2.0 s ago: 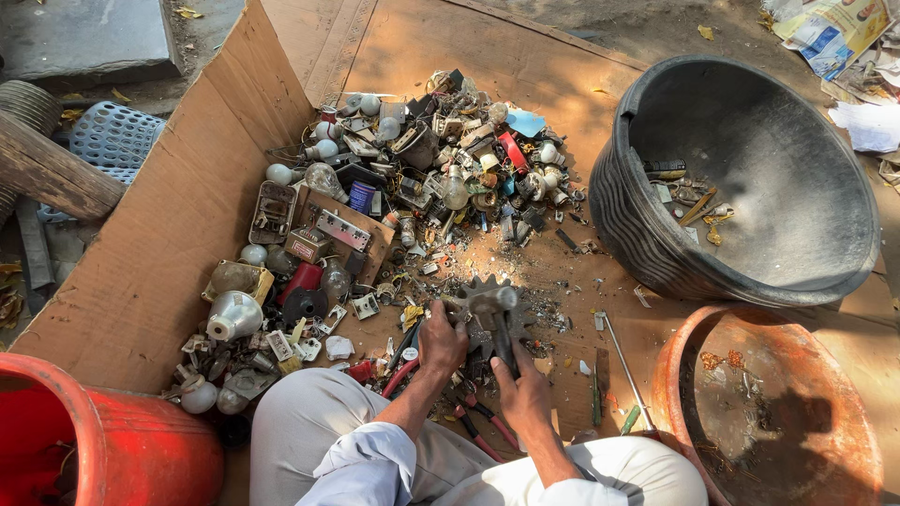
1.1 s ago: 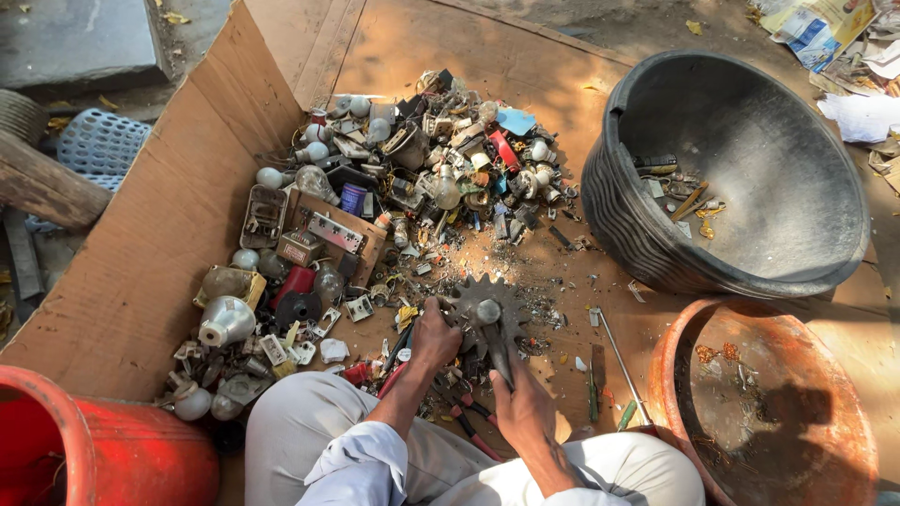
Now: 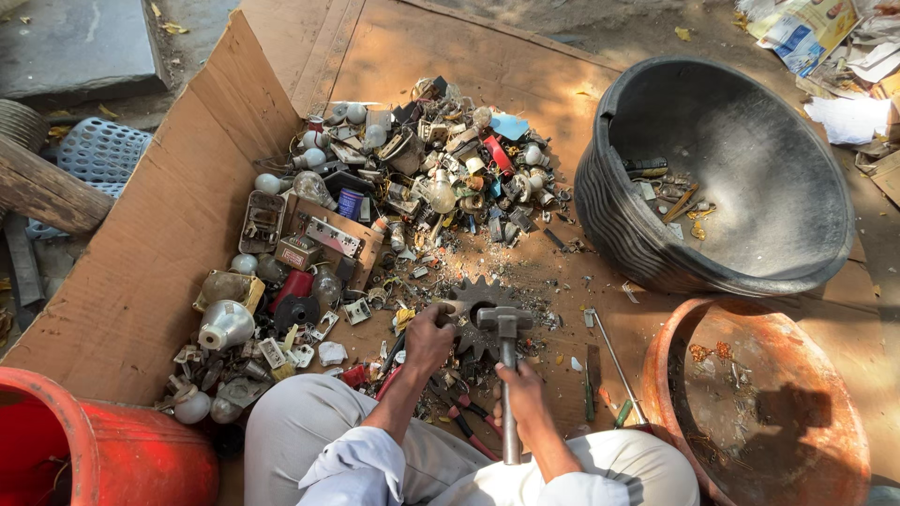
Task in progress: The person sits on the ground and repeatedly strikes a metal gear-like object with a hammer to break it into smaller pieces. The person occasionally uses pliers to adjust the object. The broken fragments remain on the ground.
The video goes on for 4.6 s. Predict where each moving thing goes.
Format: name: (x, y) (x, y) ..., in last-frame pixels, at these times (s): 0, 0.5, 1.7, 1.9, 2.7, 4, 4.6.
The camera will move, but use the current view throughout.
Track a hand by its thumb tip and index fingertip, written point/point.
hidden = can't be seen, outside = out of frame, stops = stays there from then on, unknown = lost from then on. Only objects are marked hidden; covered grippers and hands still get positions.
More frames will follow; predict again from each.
metal hammer: (508, 358) (500, 358) (500, 358) (500, 358) (505, 360) (482, 322) (516, 335)
small beige plastic electrical part: (451, 308) (450, 314) (492, 351) (492, 350) (450, 322) (442, 320) (450, 317)
left hand: (449, 328)/(450, 311) (429, 315)/(440, 302) (490, 350)/(498, 354) (492, 346)/(495, 356) (452, 329)/(449, 328) (439, 322)/(443, 325) (460, 323)/(458, 312)
right hand: (500, 368)/(499, 367) (458, 321)/(462, 321) (496, 356)/(493, 357) (496, 358)/(491, 359) (495, 363)/(498, 365) (480, 348)/(489, 324) (502, 349)/(511, 337)

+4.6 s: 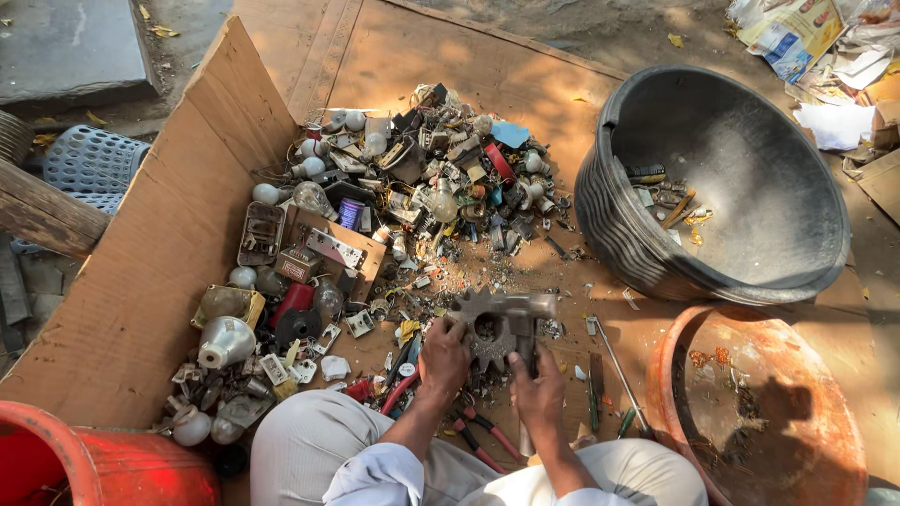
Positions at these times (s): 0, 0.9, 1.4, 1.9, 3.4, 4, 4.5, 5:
metal hammer: (526, 344) (547, 367) (685, 407) (683, 405) (625, 386) (545, 388) (547, 378) (547, 378)
left hand: (468, 332)/(465, 320) (465, 326)/(457, 319) (469, 322)/(468, 327) (532, 460)/(532, 454) (579, 338)/(568, 344) (379, 329)/(367, 318) (341, 313)/(330, 305) (341, 313)/(333, 310)
right hand: (513, 359)/(521, 346) (542, 361)/(539, 361) (691, 402)/(676, 399) (693, 399)/(672, 396) (612, 369)/(604, 374) (538, 364)/(532, 365) (465, 338)/(469, 312) (393, 318)/(401, 316)

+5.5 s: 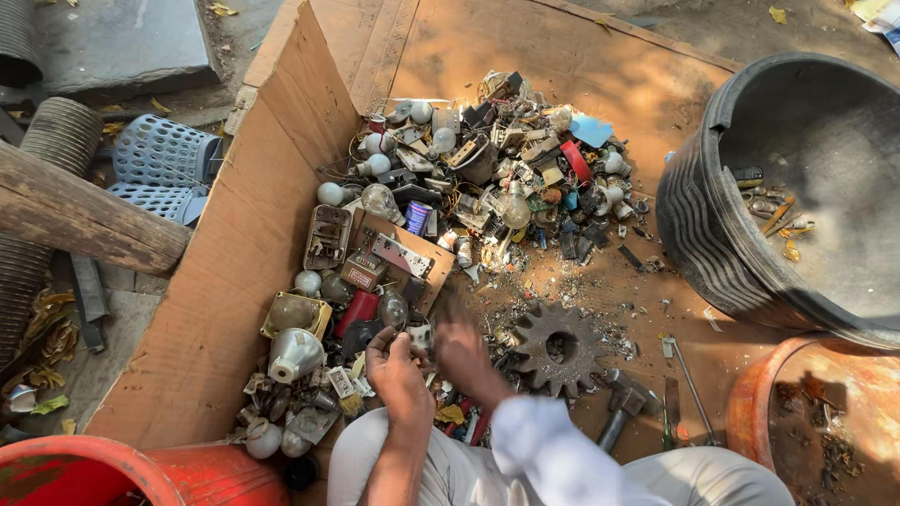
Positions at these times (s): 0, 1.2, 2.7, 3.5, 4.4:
metal hammer: (619, 417) (619, 417) (592, 374) (582, 366) (582, 378)
small off-white switch piece: (419, 339) (434, 332) (515, 325) (510, 329) hidden
left hand: (402, 336)/(393, 329) (436, 331)/(434, 325) (516, 339)/(519, 331) (512, 342)/(517, 336) (476, 323)/(478, 315)
right hand: (436, 333)/(443, 309) (441, 312)/(446, 304) (583, 393)/(579, 385) (578, 378)/(578, 362) (584, 373)/(573, 384)

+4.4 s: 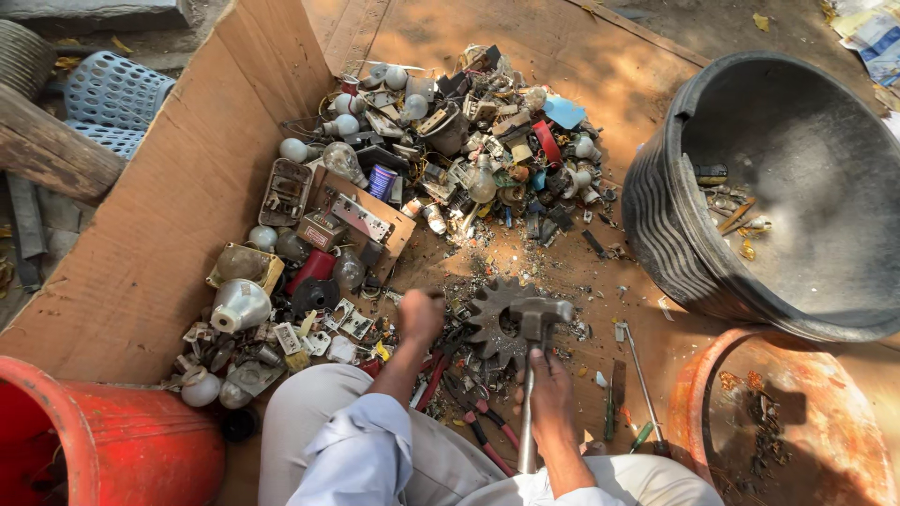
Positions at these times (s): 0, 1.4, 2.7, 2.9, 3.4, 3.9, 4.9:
metal hammer: (534, 358) (512, 341) (531, 340) (508, 331) (507, 335) (506, 339) (574, 395)
pliers with red and black handles: (482, 422) (482, 422) (482, 422) (482, 422) (482, 422) (482, 422) (480, 441)
small off-white switch piece: hidden (482, 295) (478, 295) (478, 300) (478, 302) (472, 304) (437, 347)
left hand: (440, 300)/(444, 293) (474, 316)/(476, 301) (470, 322)/(473, 300) (473, 307)/(475, 308) (471, 324)/(473, 300) (471, 317)/(469, 297) (433, 334)/(437, 324)
right hand: (536, 353)/(526, 364) (511, 359)/(518, 350) (524, 355)/(529, 339) (511, 353)/(518, 338) (508, 351)/(518, 340) (506, 355)/(515, 347) (499, 439)/(493, 419)

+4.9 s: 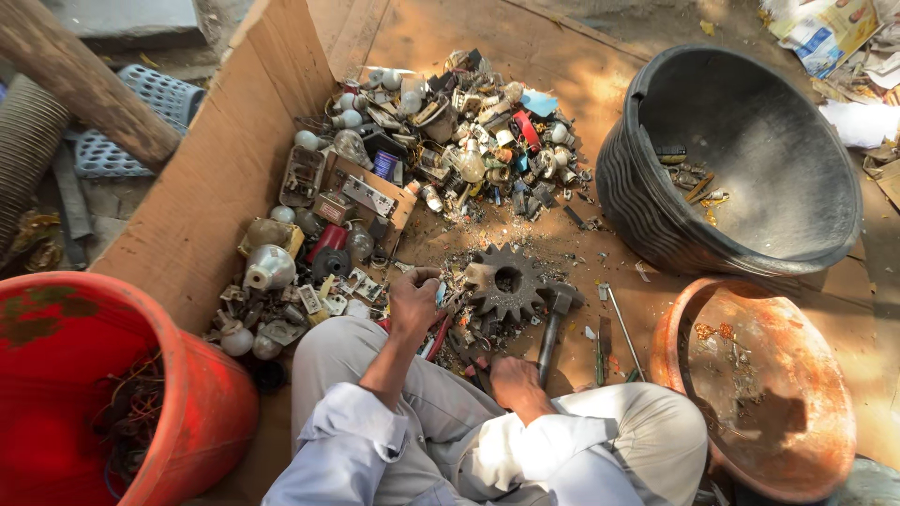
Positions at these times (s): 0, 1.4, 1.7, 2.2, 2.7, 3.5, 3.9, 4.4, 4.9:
pliers with red and black handles: (480, 374) (480, 332) (481, 328) (480, 329) (503, 352) (705, 286) (644, 286) (616, 277) (600, 283)
small off-white switch piece: (439, 291) (446, 286) (459, 287) hidden hidden hidden hidden hidden hidden
cream plastic socket fragment: hidden (491, 270) (491, 270) (491, 270) (491, 270) (491, 270) (499, 250) (490, 255) (481, 260)
left hand: (435, 278)/(437, 272) (457, 284)/(455, 279) (451, 275)/(465, 281) (405, 253)/(418, 263) (484, 267)/(486, 263) (435, 297)/(432, 298) (498, 249)/(497, 242) (507, 248)/(500, 243) (464, 262)/(460, 260)
right hand: (497, 382)/(491, 366) (477, 366)/(478, 357) (478, 365)/(479, 351) (480, 361)/(474, 334) (475, 357)/(470, 350) (634, 310)/(639, 299) (604, 320)/(602, 315) (587, 314)/(584, 306) (579, 314)/(581, 306)

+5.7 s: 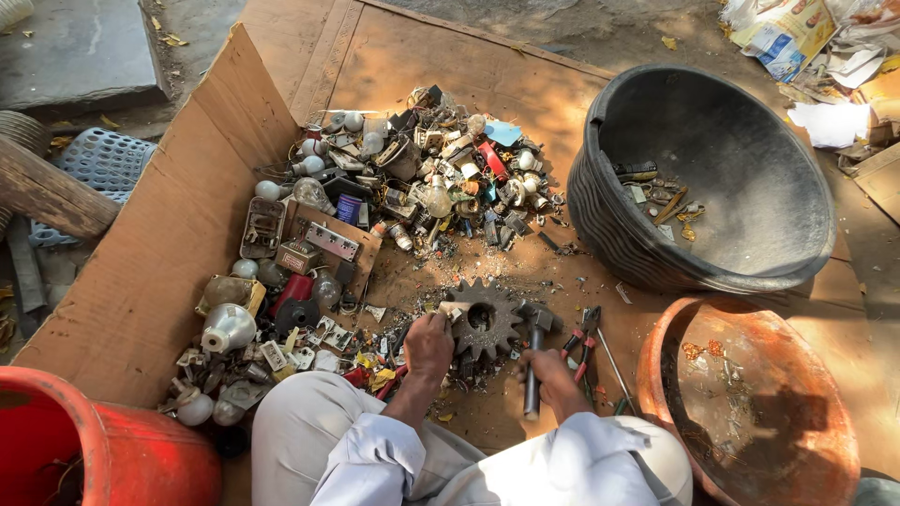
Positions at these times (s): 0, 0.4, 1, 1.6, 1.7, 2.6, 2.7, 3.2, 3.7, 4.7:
metal hammer: (534, 354) (521, 332) (481, 332) (495, 325) (494, 331) (491, 334) (476, 334) (495, 323) (502, 329) (500, 331)
left hand: (447, 321)/(444, 316) (450, 323)/(445, 322) (447, 323)/(444, 325) (449, 322)/(447, 321) (447, 325)/(446, 323) (448, 326)/(447, 334) (448, 329)/(445, 337) (448, 328)/(439, 324) (456, 323)/(455, 320) (434, 303)/(423, 302)
right hand: (523, 353)/(520, 359) (508, 354)/(511, 347) (486, 357)/(500, 357) (495, 353)/(508, 336) (490, 350)/(505, 330) (488, 354)/(503, 335) (479, 358)/(495, 355) (493, 347)/(493, 358) stops

